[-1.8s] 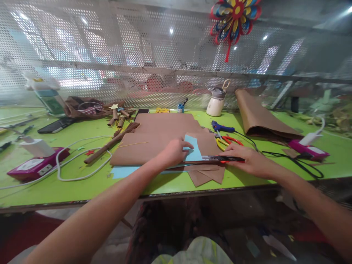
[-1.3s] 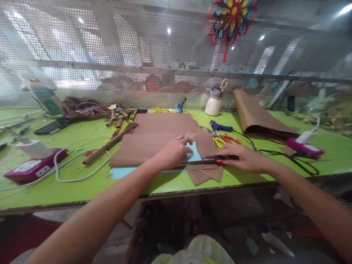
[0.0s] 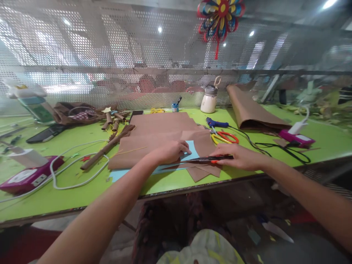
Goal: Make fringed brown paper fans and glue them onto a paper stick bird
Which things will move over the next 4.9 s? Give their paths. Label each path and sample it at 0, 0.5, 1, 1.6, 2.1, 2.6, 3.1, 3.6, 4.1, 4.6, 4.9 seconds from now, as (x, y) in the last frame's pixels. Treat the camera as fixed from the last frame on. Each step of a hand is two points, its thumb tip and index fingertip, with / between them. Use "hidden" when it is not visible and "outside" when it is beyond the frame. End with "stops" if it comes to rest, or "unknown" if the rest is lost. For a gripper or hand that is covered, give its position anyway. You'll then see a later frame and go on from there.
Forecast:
orange and black utility knife: (213, 158) (208, 169) (221, 123) stops
small light blue paper piece: (190, 150) (191, 151) (191, 148) (190, 149) (188, 148) (200, 129) (193, 144) (197, 139) (199, 139) (196, 146) (191, 130)
light blue paper offcut: hidden hidden hidden hidden (189, 155) (189, 150) (185, 150) (179, 151) (175, 158) hidden hidden
large folded brown paper sheet: (151, 147) (151, 147) (151, 147) (151, 147) (151, 147) (151, 147) (158, 145) (160, 135) (161, 134) (159, 147) (159, 147)
left hand: (184, 154)/(192, 156) (185, 153)/(193, 156) (194, 161)/(192, 153) (190, 164)/(190, 150) (188, 164)/(188, 146) (187, 161)/(187, 145) unknown
right hand: (218, 164)/(209, 160) (216, 172)/(206, 169) (216, 124)/(216, 126) (199, 145)/(194, 143) (197, 151)/(198, 157) (204, 128)/(203, 125) (200, 156)/(196, 150) (201, 143)/(204, 149) (201, 145)/(204, 149) (200, 160)/(200, 155) (196, 137)/(191, 135)

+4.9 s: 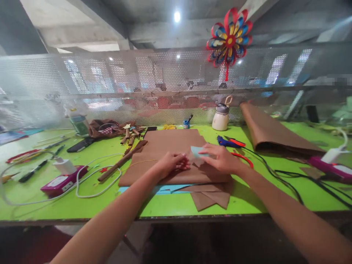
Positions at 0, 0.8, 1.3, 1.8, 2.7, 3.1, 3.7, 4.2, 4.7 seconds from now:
small light blue paper piece: (198, 152) (189, 162) (188, 161) (190, 160) stops
left hand: (188, 154)/(190, 162) (187, 156)/(189, 159) (188, 161)/(186, 153) (189, 160)/(190, 149) (192, 161)/(191, 150) (194, 161)/(194, 158) (192, 160)/(190, 162) (193, 162)/(191, 163) (189, 164)/(188, 163)
right hand: (203, 159)/(197, 156) (199, 160)/(188, 153) (196, 160)/(188, 161) (192, 161)/(196, 163) (192, 159)/(194, 159) (193, 157)/(197, 161) (190, 161)/(191, 164) (191, 160)/(196, 165) (200, 158)/(192, 147)

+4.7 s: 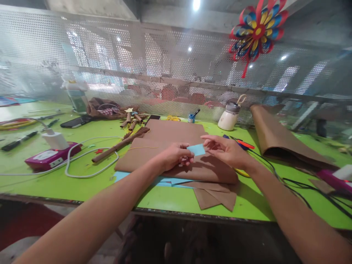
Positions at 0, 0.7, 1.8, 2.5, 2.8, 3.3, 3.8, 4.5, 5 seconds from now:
left hand: (195, 157)/(193, 156) (195, 153)/(193, 152) (199, 156)/(196, 157) (201, 155)/(199, 159) stops
right hand: (209, 152)/(201, 139) (203, 153)/(199, 153) (199, 150)/(201, 152) (199, 149)/(201, 152) (200, 149)/(201, 151) (200, 149)/(202, 151) (199, 149)/(201, 151) (200, 149)/(201, 149) (199, 152)/(201, 156)

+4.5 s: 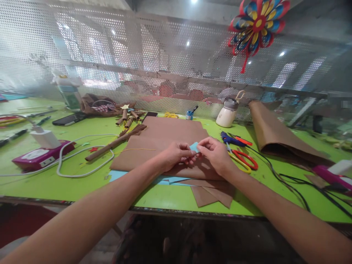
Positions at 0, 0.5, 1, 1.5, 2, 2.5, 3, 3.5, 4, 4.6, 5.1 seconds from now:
right hand: (197, 147)/(199, 147) (196, 149)/(198, 154) (195, 150)/(197, 154) (196, 148)/(201, 154) (195, 149)/(198, 152) (205, 139)/(202, 141) (202, 155)/(199, 154) (200, 148)/(202, 147) (198, 148)/(201, 148) (199, 148)/(201, 147) (198, 148)/(200, 143)

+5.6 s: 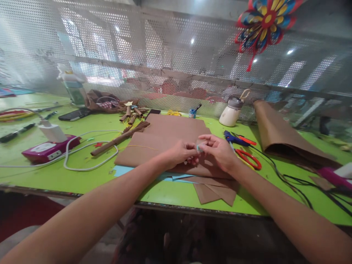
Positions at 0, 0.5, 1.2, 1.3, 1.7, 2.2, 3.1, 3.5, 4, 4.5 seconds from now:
left hand: (203, 153)/(201, 157) (199, 148)/(197, 150) (200, 147)/(197, 148) (200, 146)/(197, 148) (199, 147)/(196, 146) (198, 144)/(197, 146) (200, 144)/(197, 148) (199, 144)/(197, 148) (201, 147)/(198, 154) (203, 147)/(199, 153)
right hand: (200, 147)/(200, 139) (203, 145)/(203, 142) (202, 148)/(200, 145) (202, 147)/(199, 145) (202, 148)/(201, 141) (202, 147)/(200, 144) (203, 147)/(202, 144) (203, 143)/(202, 144) (202, 146)/(202, 145) (200, 145)/(202, 149)

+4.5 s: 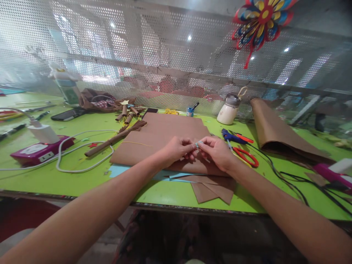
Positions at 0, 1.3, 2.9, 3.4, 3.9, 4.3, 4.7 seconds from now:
orange and black utility knife: (244, 138) (244, 138) (244, 138) (244, 138) (244, 138) (242, 134) (243, 131)
small light blue paper piece: (197, 145) (196, 142) (195, 136) (190, 132) stops
left hand: (201, 146)/(197, 152) (199, 146)/(195, 149) (195, 140)/(192, 145) (191, 135)/(188, 141) stops
right hand: (197, 144)/(199, 148) (197, 142)/(198, 146) (209, 128)/(206, 134) (243, 123)/(240, 127) (254, 124)/(249, 125) (237, 134)/(241, 136) (242, 136)/(241, 137)

